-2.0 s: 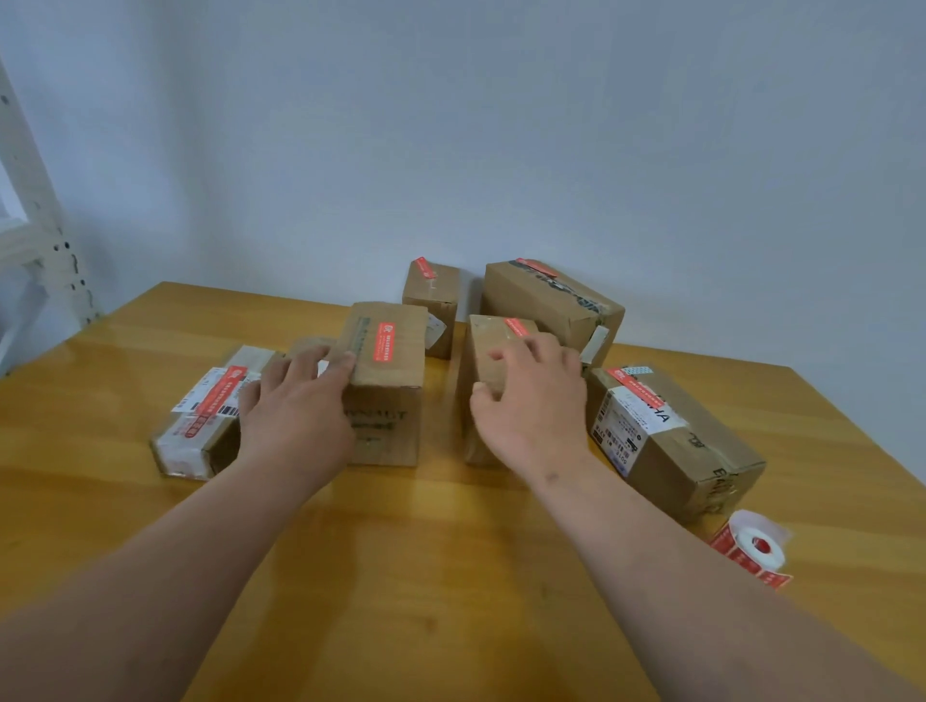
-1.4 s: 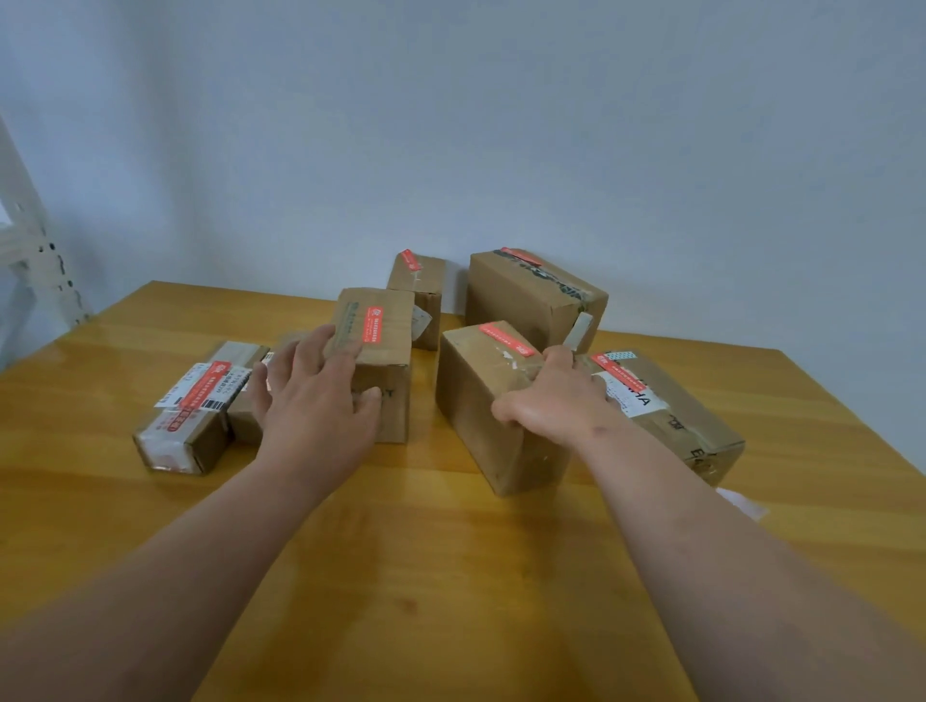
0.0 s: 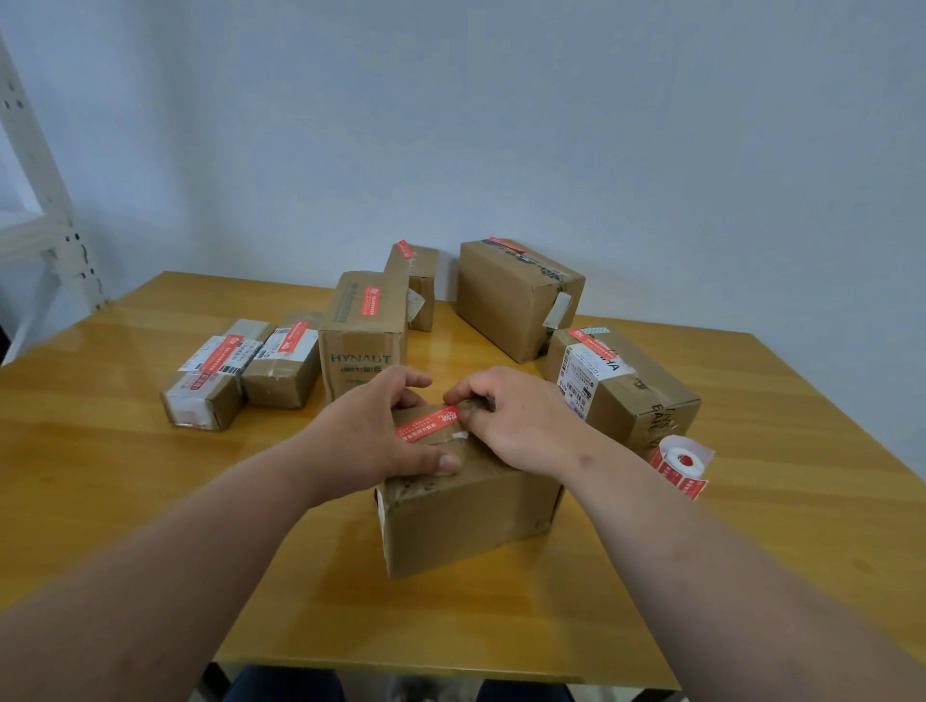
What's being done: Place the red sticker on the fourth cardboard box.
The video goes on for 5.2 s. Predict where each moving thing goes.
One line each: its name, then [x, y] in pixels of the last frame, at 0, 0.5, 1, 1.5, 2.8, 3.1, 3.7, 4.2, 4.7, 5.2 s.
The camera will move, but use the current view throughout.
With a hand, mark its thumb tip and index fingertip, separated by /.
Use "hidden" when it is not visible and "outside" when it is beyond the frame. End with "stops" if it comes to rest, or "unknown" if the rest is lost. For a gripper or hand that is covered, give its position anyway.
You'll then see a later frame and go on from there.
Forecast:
red sticker: [428, 423] [424, 421] [423, 424] [421, 426] [445, 404] [455, 409] [461, 431] [463, 435] stops
left hand: [469, 464]/[438, 373] [417, 458]/[421, 403] [375, 429]/[377, 422] [378, 420]/[388, 418] [413, 396]/[411, 407] [428, 401]/[429, 408] [444, 423]/[440, 380] [445, 420]/[440, 378] [461, 424]/[450, 400] [451, 427]/[453, 395]
right hand: [459, 401]/[436, 397] [472, 402]/[449, 396] [473, 402]/[451, 395] [461, 435]/[446, 396] [478, 357]/[470, 391] [489, 389]/[487, 389] [492, 404]/[489, 397] [492, 408]/[489, 397] [490, 409]/[489, 391] [476, 423]/[487, 395]

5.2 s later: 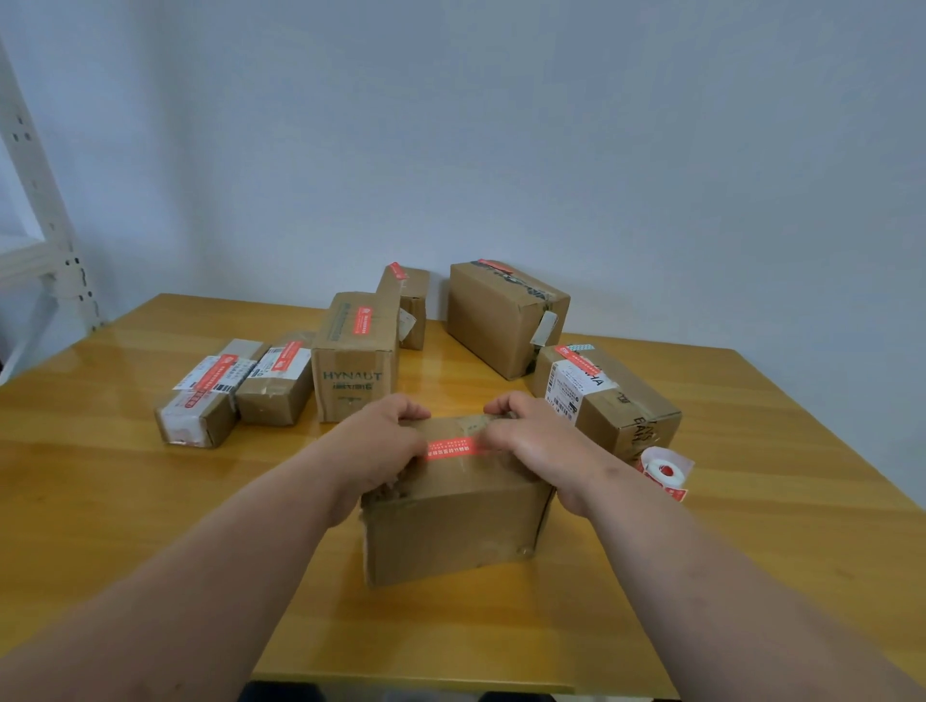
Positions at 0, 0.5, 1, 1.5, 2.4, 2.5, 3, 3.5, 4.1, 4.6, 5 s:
cardboard box with white and blue shipping label: [456, 499] [453, 499] [454, 498] [454, 500] [441, 468] stops
red sticker: [456, 447] [456, 449] [453, 449] [452, 450] [447, 500] [435, 521] hidden hidden hidden hidden hidden
left hand: [439, 440]/[441, 410] [453, 441]/[434, 413] [428, 436]/[438, 409] [431, 451]/[440, 410] [343, 397]/[360, 400] [345, 400]/[362, 408] [372, 431]/[360, 402] [390, 426]/[376, 371] [412, 436]/[396, 379] stops
right hand: [463, 436]/[474, 409] [464, 429]/[478, 408] [481, 434]/[477, 408] [470, 436]/[473, 407] [541, 370]/[523, 401] [534, 382]/[532, 392] [516, 411]/[516, 408] [484, 401]/[478, 391] [454, 404]/[432, 401] [425, 397]/[439, 410] [432, 391]/[443, 403]

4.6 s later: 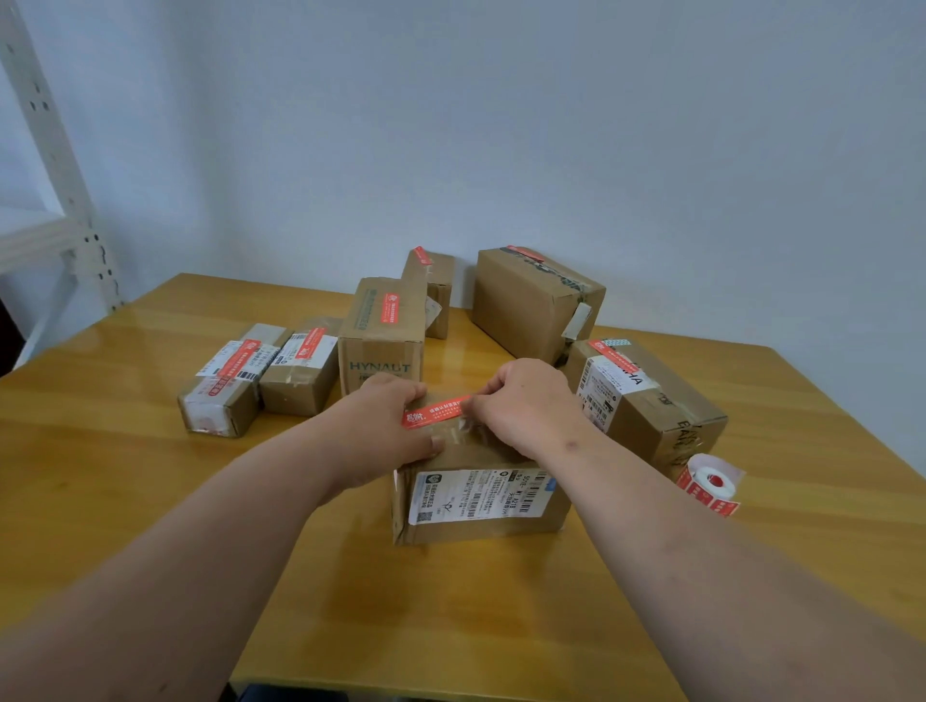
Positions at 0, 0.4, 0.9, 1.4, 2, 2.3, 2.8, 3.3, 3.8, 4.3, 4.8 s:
red sticker: [437, 412] [434, 413] [432, 414] [435, 413] [435, 413] [434, 414] [435, 406] [434, 397] [487, 377] [480, 370] [500, 382]
left hand: [449, 436]/[431, 373] [448, 437]/[428, 375] [449, 436]/[428, 373] [445, 436]/[426, 374] [447, 437]/[428, 375] [447, 437]/[428, 374] [445, 435]/[426, 374] [448, 438]/[432, 383] [449, 439]/[421, 356] [470, 376]/[473, 386] [469, 394]/[482, 395]
right hand: [459, 393]/[473, 407] [467, 387]/[477, 400] [465, 390]/[477, 409] [468, 393]/[463, 398] [475, 388]/[468, 403] [472, 386]/[467, 394] [469, 366]/[463, 376] [462, 351]/[458, 371] [516, 332]/[507, 343] [511, 326]/[504, 337] [522, 381]/[524, 372]

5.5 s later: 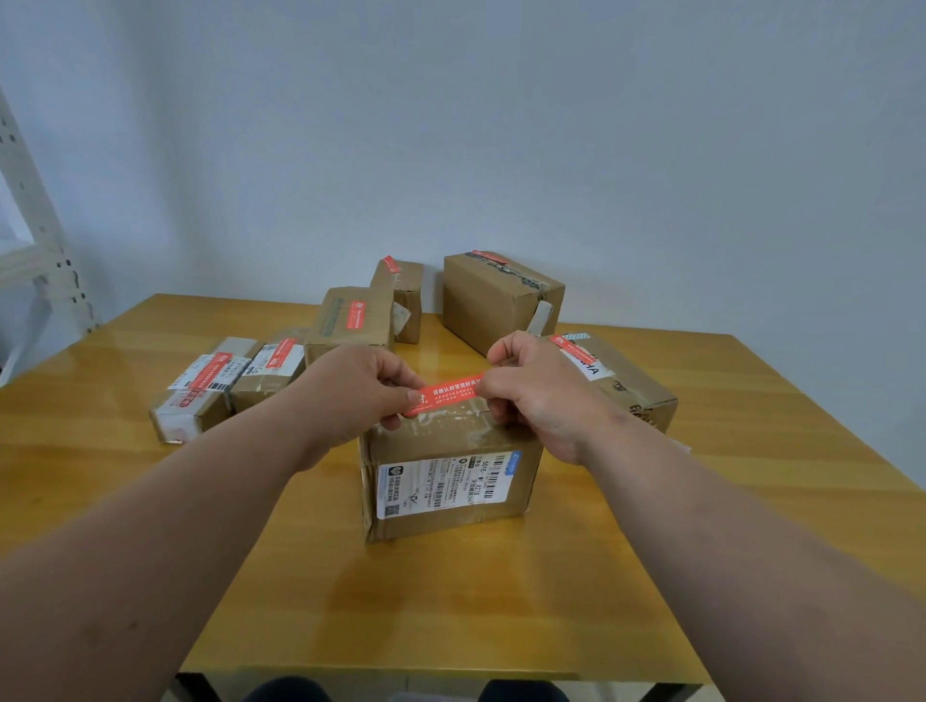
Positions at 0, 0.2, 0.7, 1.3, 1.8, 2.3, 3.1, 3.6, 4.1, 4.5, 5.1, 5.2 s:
red sticker: [446, 394] [447, 399] [445, 393] [452, 392] [443, 394] [447, 395] [446, 401] [444, 406] [444, 409] [444, 411] [451, 412] [451, 412]
left hand: [420, 394]/[431, 399] [424, 395]/[432, 401] [424, 391]/[430, 394] [429, 394]/[435, 397] [420, 393]/[426, 397] [425, 389]/[430, 394] [426, 396]/[429, 404] [422, 406]/[427, 384] [420, 404]/[425, 394] [421, 403]/[421, 387] [426, 413]/[411, 381] [422, 411]/[408, 385]
right hand: [477, 389]/[482, 364] [473, 385]/[468, 373] [471, 384]/[471, 366] [481, 389]/[496, 357] [495, 349]/[487, 358] [469, 376]/[477, 383] [466, 384]/[472, 389] [464, 389]/[467, 383] [464, 393]/[465, 386] [466, 395]/[467, 386] [476, 401]/[484, 373] [483, 401]/[485, 371]

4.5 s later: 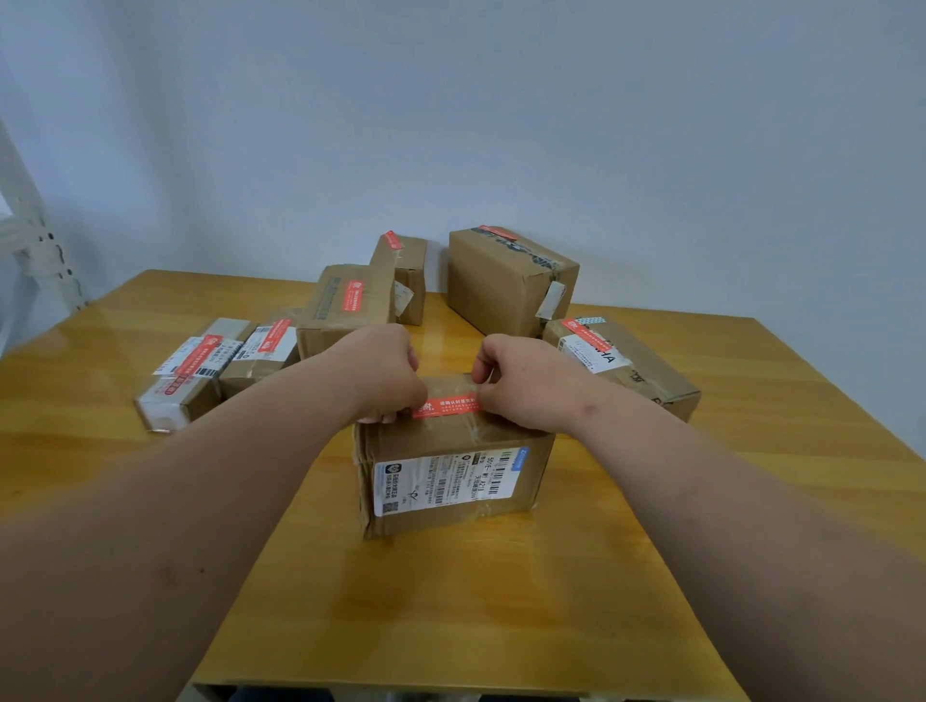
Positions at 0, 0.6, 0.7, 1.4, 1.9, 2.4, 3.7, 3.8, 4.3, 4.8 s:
left hand: [421, 396]/[421, 378] [427, 406]/[411, 370] [423, 404]/[408, 374] [431, 405]/[413, 376] [421, 405]/[415, 374] [432, 394]/[414, 373] [430, 411]/[422, 378] [427, 409]/[421, 377] [448, 402]/[419, 378] [430, 387]/[419, 376]
right hand: [470, 388]/[471, 378] [481, 394]/[490, 362] [489, 394]/[491, 361] [490, 407]/[487, 368] [482, 406]/[491, 372] [476, 383]/[492, 373] [478, 404]/[495, 388] [443, 409]/[500, 383] [432, 414]/[497, 382] [464, 395]/[492, 391]

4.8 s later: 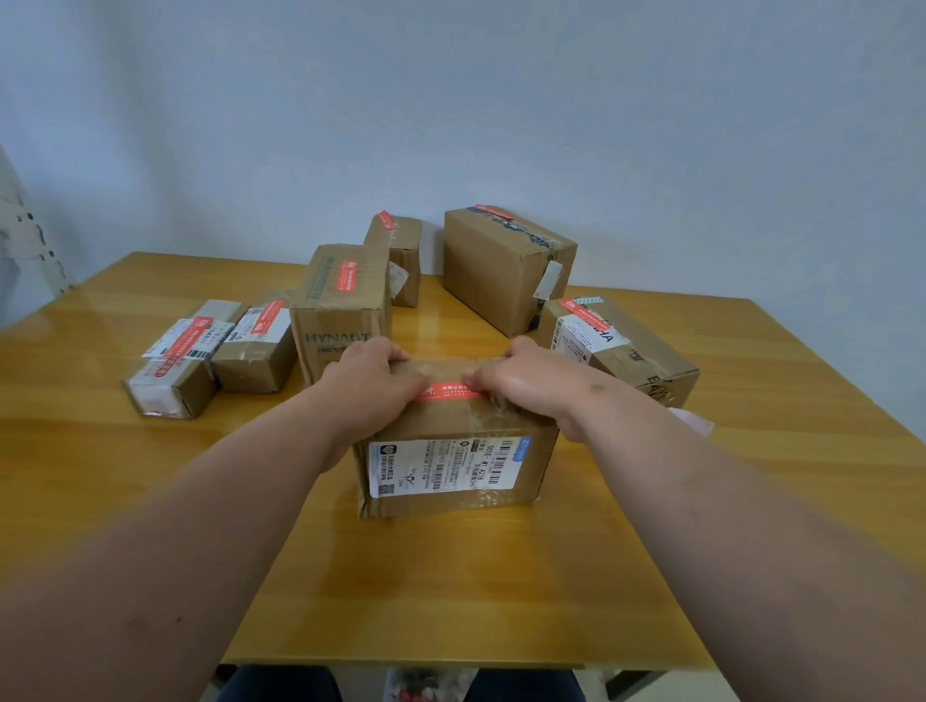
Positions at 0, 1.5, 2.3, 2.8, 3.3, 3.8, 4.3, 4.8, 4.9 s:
cardboard box with white and blue shipping label: [453, 439] [383, 448] [353, 426] [370, 414] [358, 419] [377, 441] [381, 432] [377, 428] [374, 428]
red sticker: hidden hidden hidden [369, 461] [357, 455] [387, 429] [382, 421] [380, 409] [376, 410]
red sticker: [449, 391] [391, 403] hidden hidden hidden hidden hidden hidden hidden
left hand: [428, 365]/[416, 355] [346, 368]/[353, 361] [342, 343]/[332, 355] [311, 325]/[309, 351] [301, 325]/[301, 345] [292, 408]/[290, 420] [311, 313]/[326, 388] [341, 424]/[340, 385] [336, 420]/[340, 388]
right hand: [462, 373]/[491, 370] [442, 468]/[442, 356] [385, 326]/[397, 364] [436, 304]/[430, 387] [427, 303]/[423, 389] [434, 305]/[424, 367] [418, 416]/[420, 373] [434, 408]/[423, 377] [432, 372]/[426, 364]

